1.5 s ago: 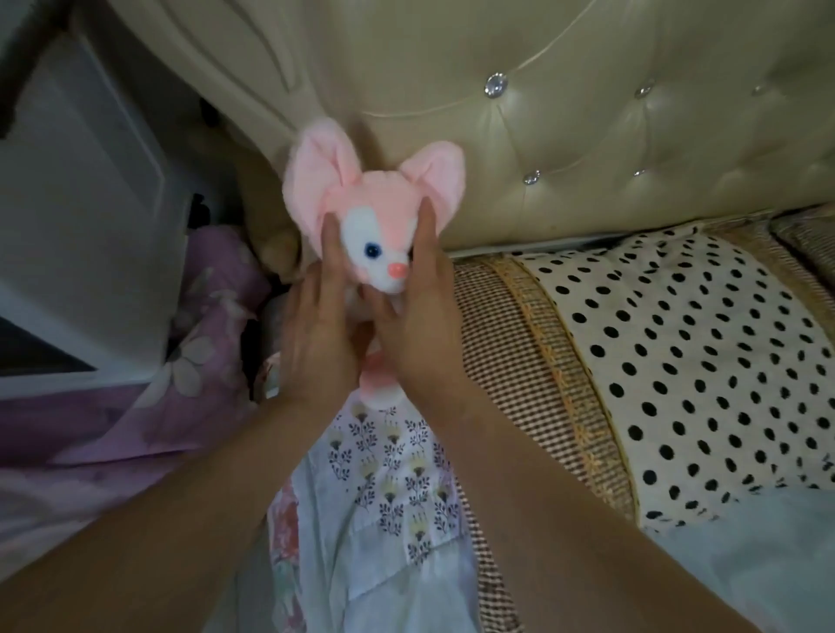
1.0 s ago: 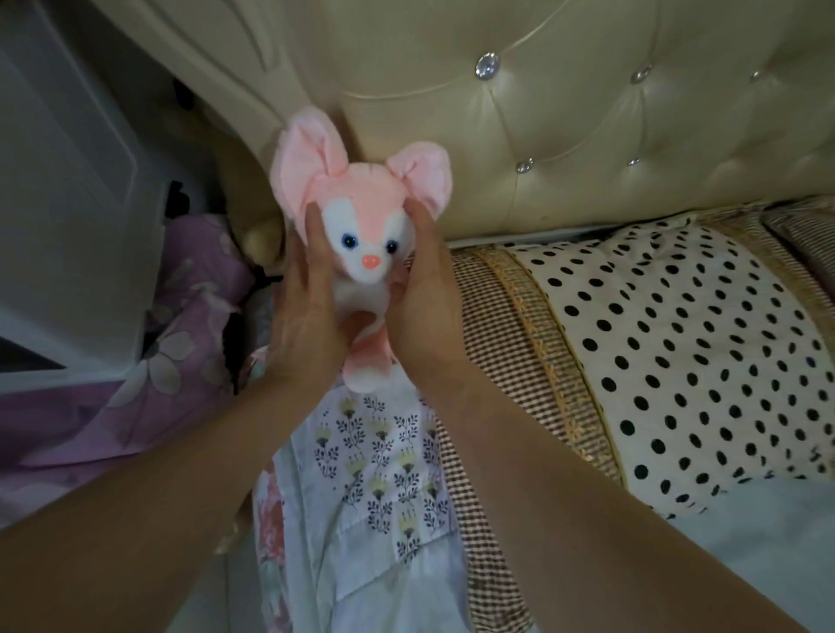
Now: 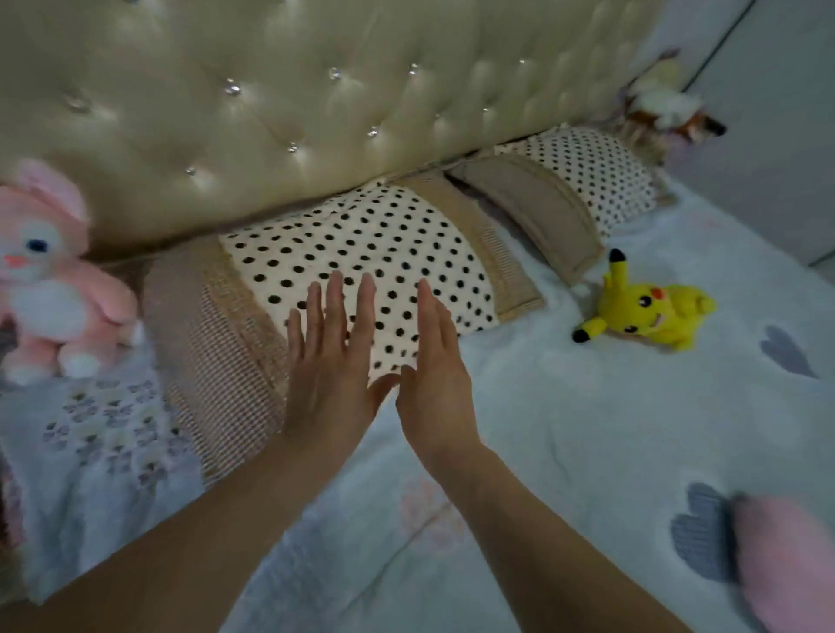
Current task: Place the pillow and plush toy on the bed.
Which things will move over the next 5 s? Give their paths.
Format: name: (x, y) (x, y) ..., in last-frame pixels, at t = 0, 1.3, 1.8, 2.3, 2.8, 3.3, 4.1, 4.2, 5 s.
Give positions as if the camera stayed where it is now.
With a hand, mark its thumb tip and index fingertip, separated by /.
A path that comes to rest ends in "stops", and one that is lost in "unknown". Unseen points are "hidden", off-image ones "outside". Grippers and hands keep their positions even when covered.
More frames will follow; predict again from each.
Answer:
pink heart-shaped pillow: (789, 561) outside (752, 497) (681, 462) (570, 322) (449, 202) (488, 162) (480, 141) (460, 158)
left hand: (387, 368)/(344, 274) outside (699, 475)/(706, 430) (653, 468)/(643, 417) (553, 347)/(546, 290) (442, 219)/(418, 162) (472, 188)/(489, 147) (465, 172)/(481, 131) (493, 197)/(494, 163)
right hand: (402, 367)/(409, 270) outside (756, 485)/(776, 466) (678, 459)/(726, 447) (583, 334)/(637, 303) (456, 201)/(506, 159) (506, 176)/(533, 133) (504, 161)/(525, 118) (495, 199)/(511, 171)

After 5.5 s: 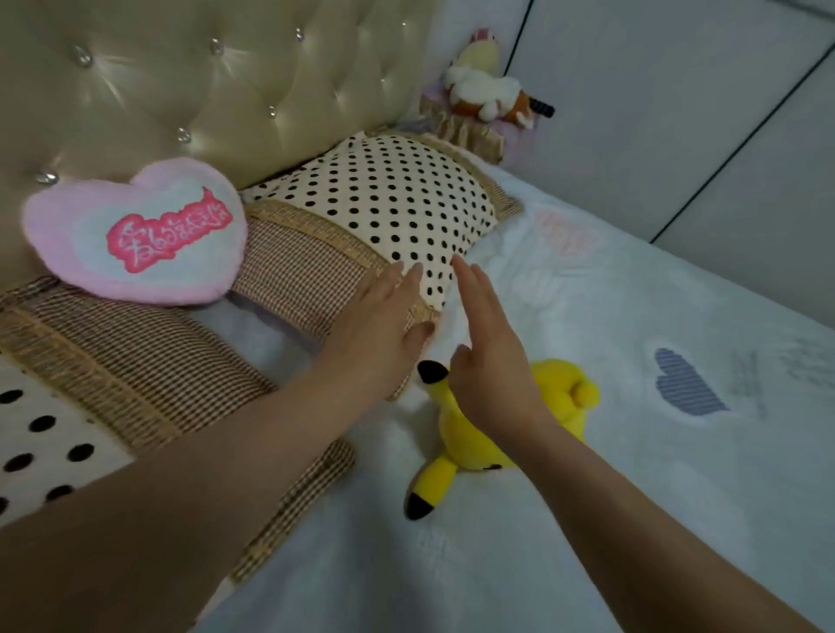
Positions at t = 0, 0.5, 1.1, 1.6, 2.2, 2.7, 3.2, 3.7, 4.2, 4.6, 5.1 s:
yellow Pikachu plush toy: (509, 415) (499, 420) (412, 341) hidden hidden hidden hidden hidden hidden hidden hidden
left hand: (432, 317)/(420, 254) (474, 370)/(467, 313) (395, 284)/(305, 150) unknown
right hand: (466, 361)/(460, 264) (463, 418)/(485, 370) (409, 269)/(433, 219) unknown

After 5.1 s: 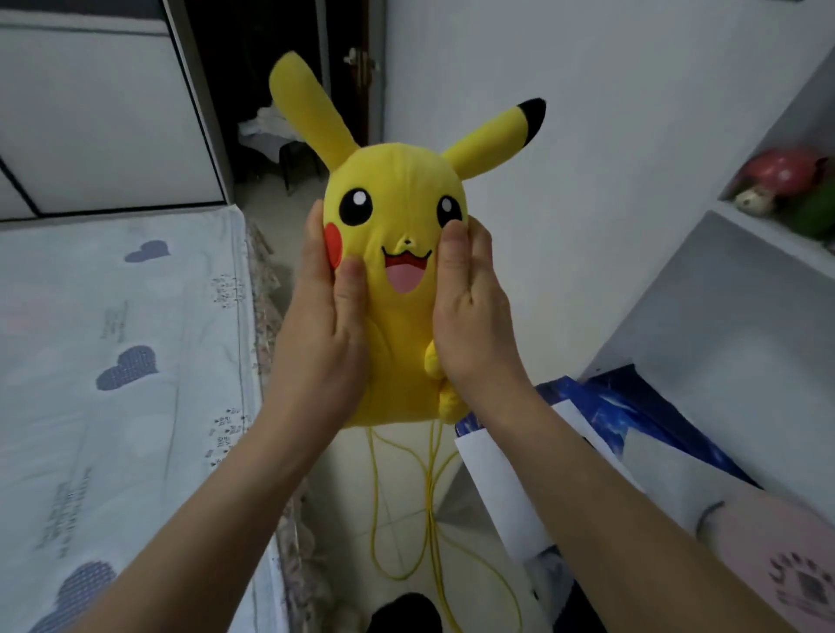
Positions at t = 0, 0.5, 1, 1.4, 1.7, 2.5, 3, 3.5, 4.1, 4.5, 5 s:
yellow Pikachu plush toy: (398, 281) (376, 189) (268, 74) (274, 65) (256, 59) (249, 29) (212, 6) (179, 1) outside outside outside
left hand: (350, 249)/(318, 188) (346, 161)/(332, 129) (235, 38)/(220, 18) (249, 34)/(230, 16) (231, 32)/(214, 19) (232, 7)/outside outside outside outside outside outside
right hand: (453, 227)/(455, 196) (401, 143)/(401, 131) (278, 30)/(283, 29) (285, 26)/(282, 23) (260, 20)/(260, 22) outside outside outside outside outside outside

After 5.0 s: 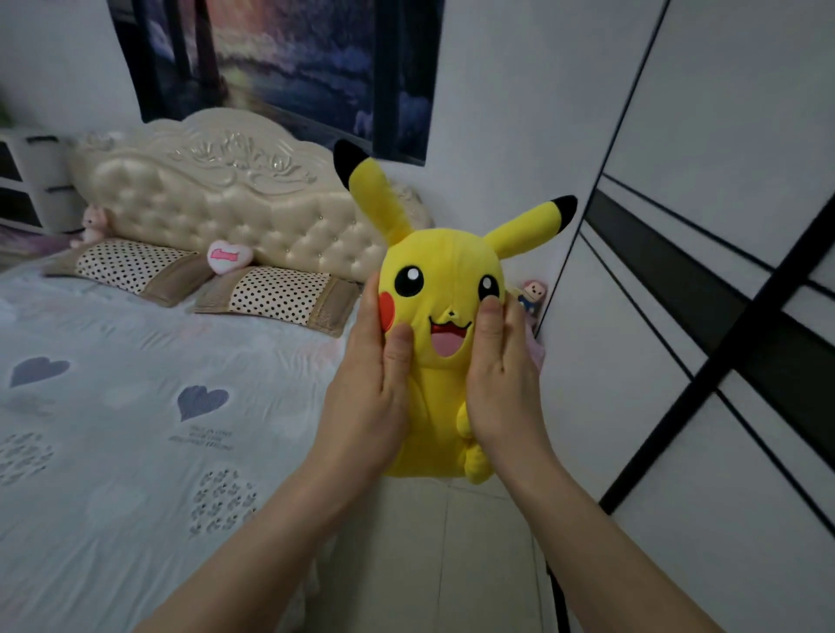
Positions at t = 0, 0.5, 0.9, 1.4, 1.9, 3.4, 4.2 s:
yellow Pikachu plush toy: (438, 348) (417, 238) (426, 207) (410, 232) (372, 272) (365, 289) (365, 289)
light blue heart-print bed sheet: (137, 437) (137, 437) (137, 437) (137, 437) (137, 437) (349, 334) (324, 328)
left hand: (407, 309)/(380, 252) (400, 208)/(385, 185) (414, 186)/(406, 171) (404, 213)/(392, 205) (369, 257)/(360, 253) (375, 332)/(373, 321) (366, 331)/(359, 331)
right hand: (493, 292)/(492, 267) (441, 202)/(436, 201) (443, 181)/(441, 184) (415, 203)/(419, 212) (375, 258)/(380, 255) (382, 310)/(382, 310) (363, 326)/(360, 330)

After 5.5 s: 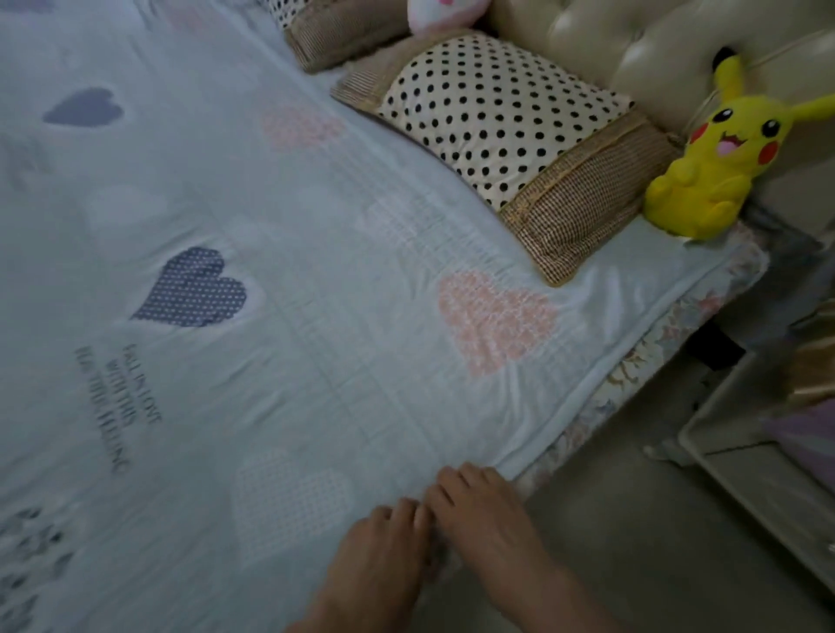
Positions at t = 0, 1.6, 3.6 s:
light blue heart-print bed sheet: (261, 339) outside hidden
left hand: (427, 565)/(420, 546) outside unknown
right hand: (439, 525)/(439, 524) outside unknown

